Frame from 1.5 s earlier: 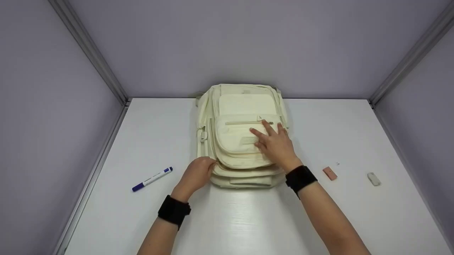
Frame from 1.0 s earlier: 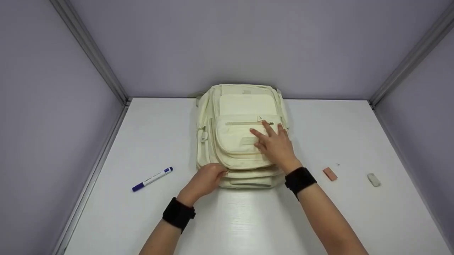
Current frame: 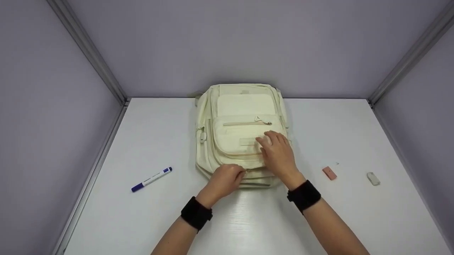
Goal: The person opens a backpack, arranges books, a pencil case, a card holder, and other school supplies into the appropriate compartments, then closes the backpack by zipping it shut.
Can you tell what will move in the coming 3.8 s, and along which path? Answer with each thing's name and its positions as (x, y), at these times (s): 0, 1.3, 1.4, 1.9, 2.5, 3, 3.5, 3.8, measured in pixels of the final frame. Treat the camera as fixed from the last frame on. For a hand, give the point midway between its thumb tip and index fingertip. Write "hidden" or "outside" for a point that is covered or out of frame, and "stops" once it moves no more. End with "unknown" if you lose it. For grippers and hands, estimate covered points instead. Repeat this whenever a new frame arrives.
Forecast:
left hand: (246, 172) (242, 164) stops
right hand: (259, 143) (257, 172) (260, 172) (277, 168) (289, 160) (294, 150) (294, 138) (294, 131)

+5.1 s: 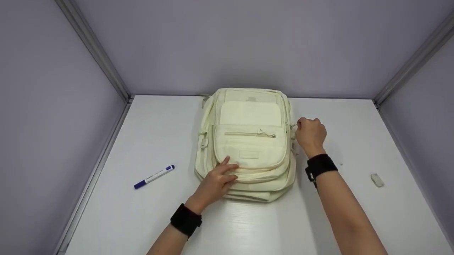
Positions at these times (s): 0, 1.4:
right hand: (300, 123) (285, 128)

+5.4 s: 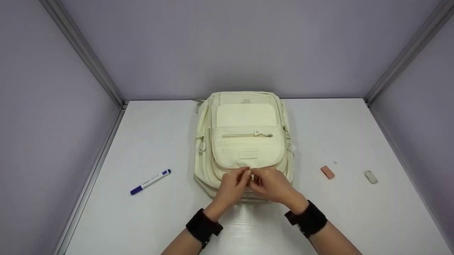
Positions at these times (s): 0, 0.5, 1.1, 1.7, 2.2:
left hand: (251, 168) (251, 171) (244, 170) (228, 168) (211, 161)
right hand: (251, 179) (258, 161) (261, 165) stops

